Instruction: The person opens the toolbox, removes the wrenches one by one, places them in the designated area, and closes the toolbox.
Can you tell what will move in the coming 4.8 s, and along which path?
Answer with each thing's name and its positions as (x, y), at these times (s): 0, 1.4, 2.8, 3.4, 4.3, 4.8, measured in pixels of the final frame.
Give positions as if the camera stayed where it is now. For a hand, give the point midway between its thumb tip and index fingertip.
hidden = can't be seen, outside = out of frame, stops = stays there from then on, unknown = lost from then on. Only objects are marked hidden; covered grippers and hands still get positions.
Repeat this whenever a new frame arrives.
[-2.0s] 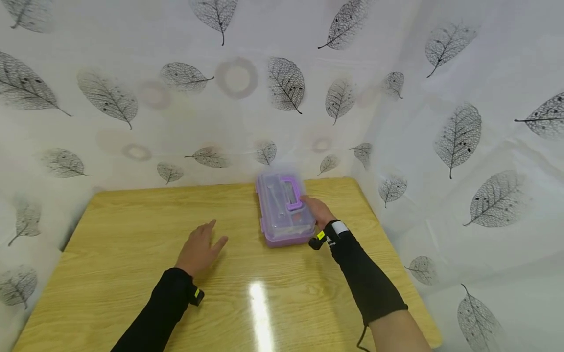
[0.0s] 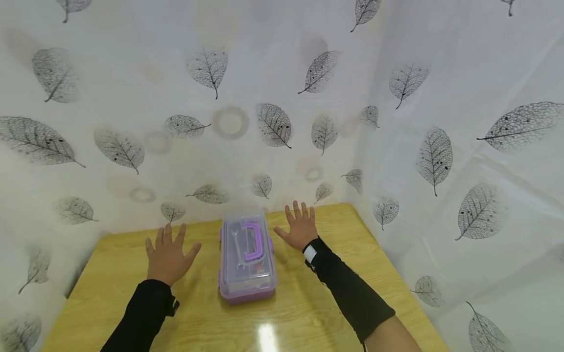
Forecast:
left hand: (190, 235) (222, 240) (224, 244) (190, 227) (194, 227) unknown

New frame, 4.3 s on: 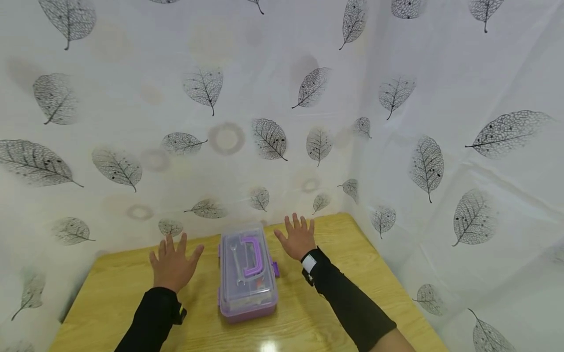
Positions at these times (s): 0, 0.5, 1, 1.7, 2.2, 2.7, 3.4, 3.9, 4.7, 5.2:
purple toolbox with clear lid: (248, 275) (247, 274) (247, 275) (248, 276) (247, 276) (248, 275) (243, 277) (238, 278) (230, 281) (230, 281)
right hand: (280, 226) (264, 259) (262, 250) (260, 235) (240, 235) (243, 237) (279, 252) (286, 249) (288, 224) (278, 221)

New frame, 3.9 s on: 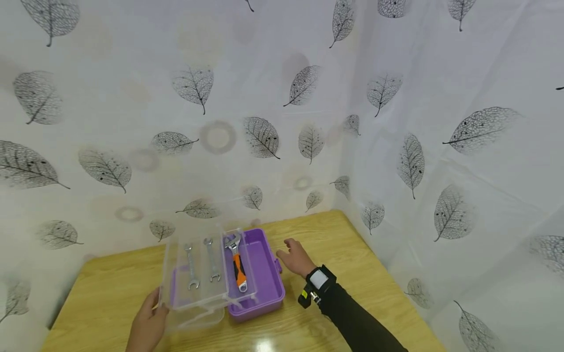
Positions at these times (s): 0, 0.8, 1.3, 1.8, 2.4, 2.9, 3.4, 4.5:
orange-handled adjustable wrench: (238, 263) (238, 263) (238, 263) (238, 263) (238, 263) (238, 263) (228, 261) (223, 248)
left hand: (164, 295) (140, 264) (158, 246) (161, 244) (166, 245) (224, 276) (234, 283) (221, 264)
right hand: (280, 246) (281, 222) (271, 219) (267, 219) (268, 220) (272, 230) (274, 244) (287, 226)

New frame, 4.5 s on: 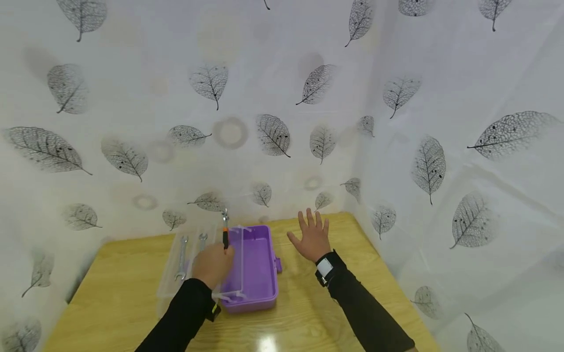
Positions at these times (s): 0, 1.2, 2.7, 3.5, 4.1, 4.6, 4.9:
orange-handled adjustable wrench: (226, 238) (288, 239) (286, 266) stops
left hand: (226, 256) (223, 233) (157, 234) (166, 228) (180, 232) (201, 267) (202, 268)
right hand: (293, 225) (287, 244) (289, 266) (288, 215) (286, 218) (286, 225) (281, 231)

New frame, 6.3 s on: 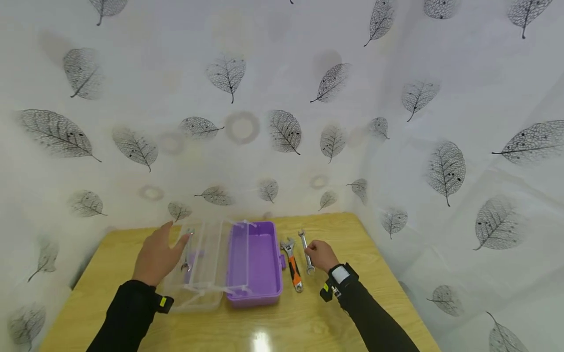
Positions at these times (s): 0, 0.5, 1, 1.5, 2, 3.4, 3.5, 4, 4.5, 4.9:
silver open-ended wrench: (306, 251) (306, 265) stops
silver open-ended wrench: (188, 251) (188, 251) (188, 251) (188, 251) (188, 251) (188, 251) (188, 251) (192, 239) (202, 238) (248, 245)
left hand: (181, 230) (166, 233) (172, 226) (173, 227) (172, 229) (178, 229) (180, 231) (188, 260) (196, 253) (244, 259)
right hand: (305, 252) (308, 265) (308, 266) (308, 267) (304, 231) (301, 227) (301, 227) (295, 226) (262, 233) (248, 244)

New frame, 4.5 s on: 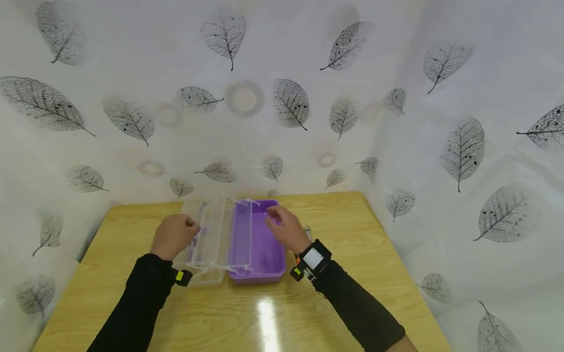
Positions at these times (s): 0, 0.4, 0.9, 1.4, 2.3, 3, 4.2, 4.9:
silver open-ended wrench: (199, 223) (250, 232) (308, 222) (325, 242) hidden hidden (320, 237) (320, 237)
left hand: (198, 232) (247, 239) (199, 204) (193, 206) unknown
right hand: (265, 213) (250, 225) (305, 219) (325, 237) (289, 197) (289, 199) (283, 214) (286, 217)

